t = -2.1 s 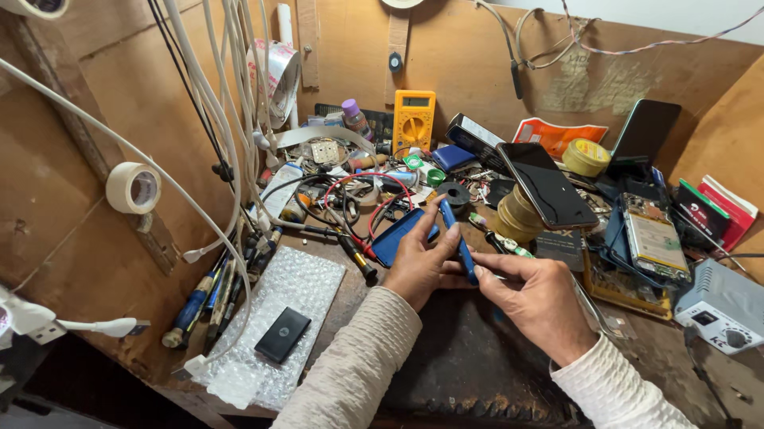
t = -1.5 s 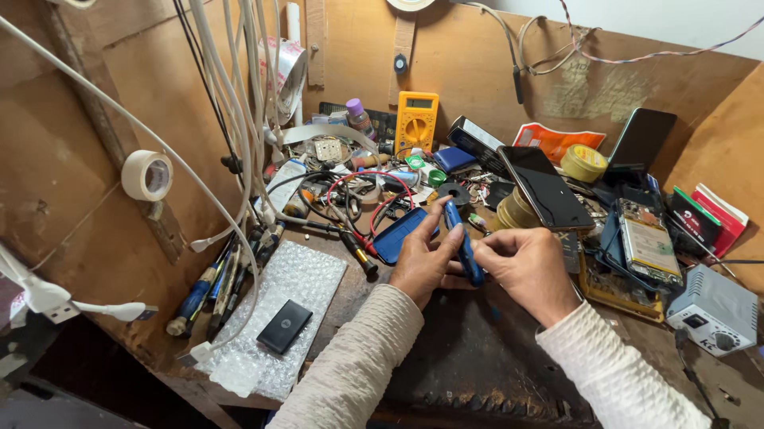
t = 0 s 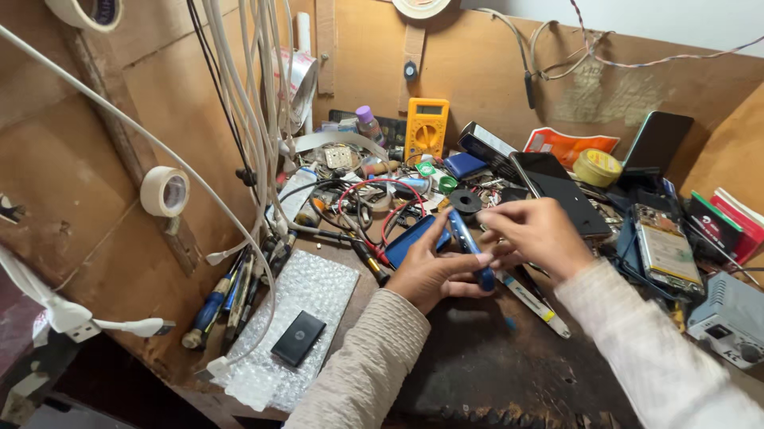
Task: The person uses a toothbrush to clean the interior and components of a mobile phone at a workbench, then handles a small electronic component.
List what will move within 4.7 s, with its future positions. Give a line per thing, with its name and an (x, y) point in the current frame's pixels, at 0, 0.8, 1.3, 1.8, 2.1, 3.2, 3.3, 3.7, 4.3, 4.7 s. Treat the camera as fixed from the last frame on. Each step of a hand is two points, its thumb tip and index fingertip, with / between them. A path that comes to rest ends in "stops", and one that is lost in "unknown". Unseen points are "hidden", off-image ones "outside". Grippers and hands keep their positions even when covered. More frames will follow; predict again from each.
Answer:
left hand: (481, 260)/(457, 205) (480, 260)/(461, 209) (479, 256)/(464, 210) (476, 254)/(464, 214) (477, 256)/(461, 209) (480, 254)/(461, 202) (481, 255)/(460, 202) (475, 260)/(462, 206) (478, 253)/(471, 210) (476, 254)/(470, 214)
right hand: (487, 218)/(480, 221) (497, 284)/(496, 267) (495, 275)/(493, 255) (494, 269)/(495, 251) (497, 235)/(496, 225) (480, 233)/(467, 212) (479, 231)/(467, 208) (473, 227)/(457, 205) (472, 228)/(465, 210) (465, 224)/(462, 209)

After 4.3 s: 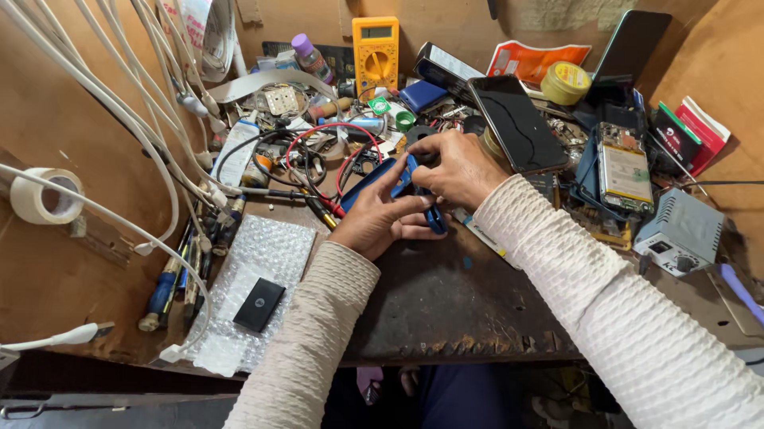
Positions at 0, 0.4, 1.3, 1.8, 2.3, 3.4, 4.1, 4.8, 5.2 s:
blue keypad mobile phone: (425, 195) (424, 197) (421, 195) (424, 198) (423, 194) (421, 191) (421, 193) (418, 187) (411, 186)
left hand: (424, 202)/(418, 152) (422, 203)/(418, 156) (420, 202)/(410, 154) (422, 203)/(416, 157) (422, 201)/(414, 156) (422, 200)/(406, 151) (421, 201)/(411, 155) (412, 193)/(410, 149) (412, 192)/(416, 157)
right hand: (418, 174)/(412, 152) (412, 169)/(410, 151) (418, 175)/(411, 151) (414, 170)/(412, 152) (423, 180)/(417, 156) (425, 185)/(419, 168) (406, 160)/(407, 151) (450, 196)/(451, 176) (434, 216)/(430, 193)

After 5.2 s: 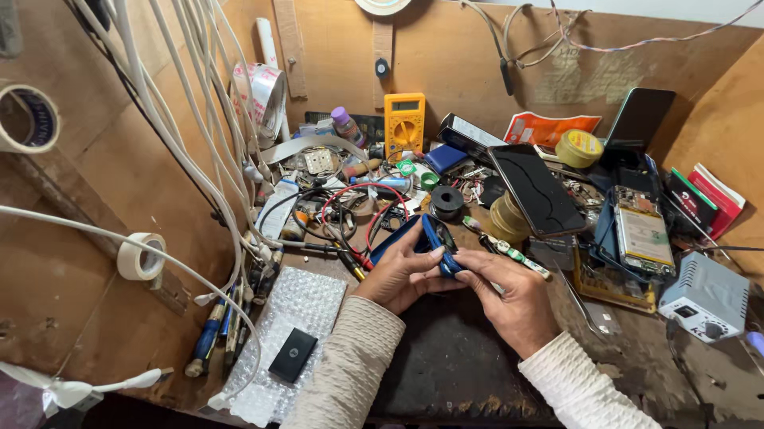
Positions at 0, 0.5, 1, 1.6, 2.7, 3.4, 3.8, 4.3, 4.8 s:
blue keypad mobile phone: (441, 245) (445, 248) (443, 245) (443, 239) (466, 252) (462, 256) stops
left hand: (442, 251)/(445, 218) (442, 255)/(444, 222) (440, 250)/(440, 218) (440, 248)/(441, 224) (456, 253)/(437, 217) (470, 276)/(445, 216) (469, 274)/(446, 214) (466, 267)/(447, 216) (467, 265)/(448, 216)
right hand: (462, 275)/(458, 253) (471, 272)/(466, 255) (488, 270)/(492, 259) (481, 279)/(469, 277) (483, 290)/(504, 260) (478, 296)/(497, 261) (486, 296)/(489, 257) (473, 250)/(470, 237) (470, 249)/(459, 225)

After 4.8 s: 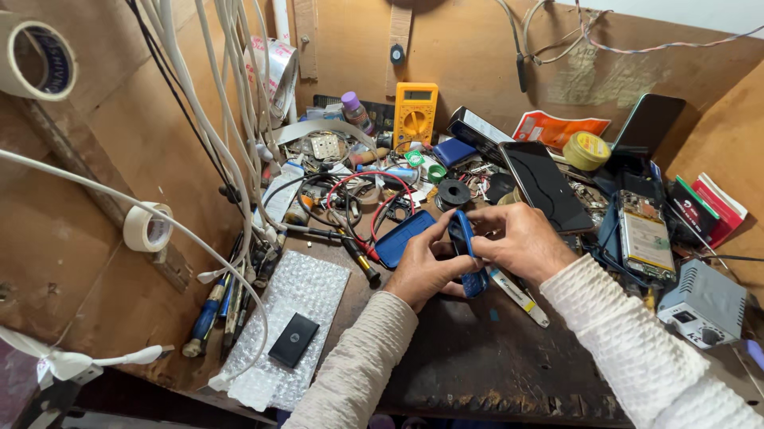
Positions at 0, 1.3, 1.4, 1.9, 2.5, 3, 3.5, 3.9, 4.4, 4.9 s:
white and yellow utility knife: (519, 297) (519, 297) (519, 297) (519, 297) (515, 292) (517, 276) (483, 286) (475, 291) hidden hidden
right hand: (479, 246)/(469, 221) (470, 243)/(458, 218) (473, 243)/(460, 216) (467, 232)/(459, 218) (507, 277)/(515, 273) (514, 256)/(528, 257) (479, 238)/(488, 224) (473, 242)/(480, 224) (470, 239)/(478, 224) (471, 236)/(469, 225)

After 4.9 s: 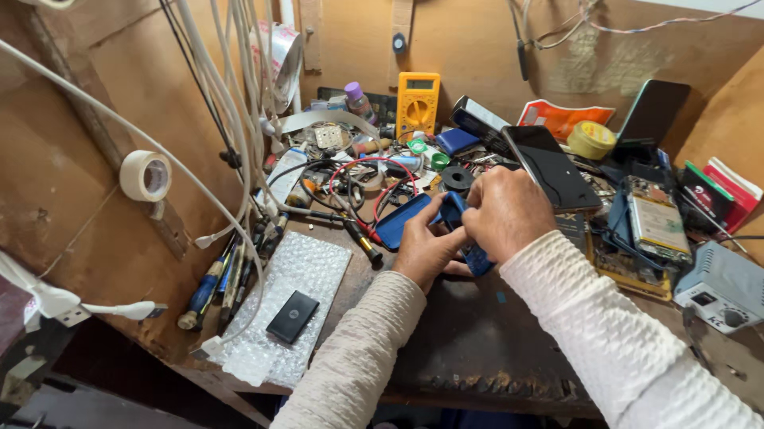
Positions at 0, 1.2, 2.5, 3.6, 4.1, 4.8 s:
right hand: (475, 213)/(472, 202) (475, 217)/(474, 215) (483, 218)/(479, 215) (471, 205)/(470, 191) (463, 207)/(470, 206) (495, 196)/(497, 191)

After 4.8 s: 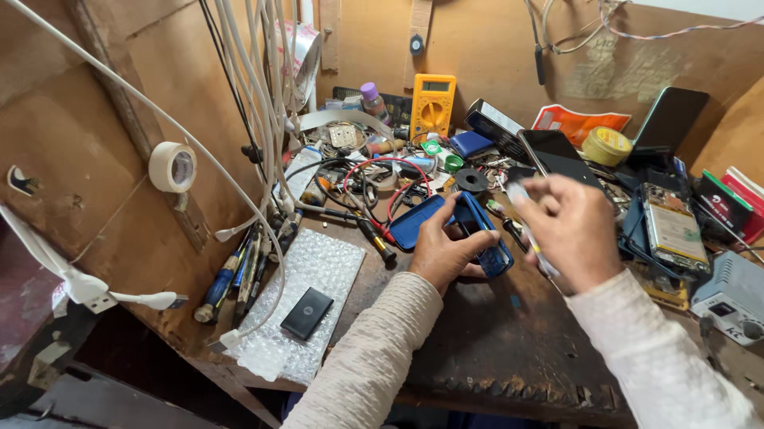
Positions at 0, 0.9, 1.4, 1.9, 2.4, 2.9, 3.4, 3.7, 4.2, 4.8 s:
white and yellow utility knife: (536, 244) hidden hidden hidden hidden (545, 281) stops
left hand: (494, 236)/(465, 193) (482, 218)/(463, 208) (482, 223)/(480, 202) (497, 238)/(492, 205) (496, 241)/(491, 209) (495, 246)/(492, 206) (495, 250)/(489, 206) (494, 250)/(489, 206) (491, 249)/(486, 209) (492, 250)/(482, 202)
right hand: (515, 198)/(516, 193) (506, 253)/(503, 232) (501, 263)/(500, 236) (511, 258)/(506, 238) (512, 252)/(504, 239) (494, 223)/(488, 205) (484, 223)/(480, 205) (479, 224)/(473, 201) (481, 224)/(470, 200) (479, 221)/(486, 201)

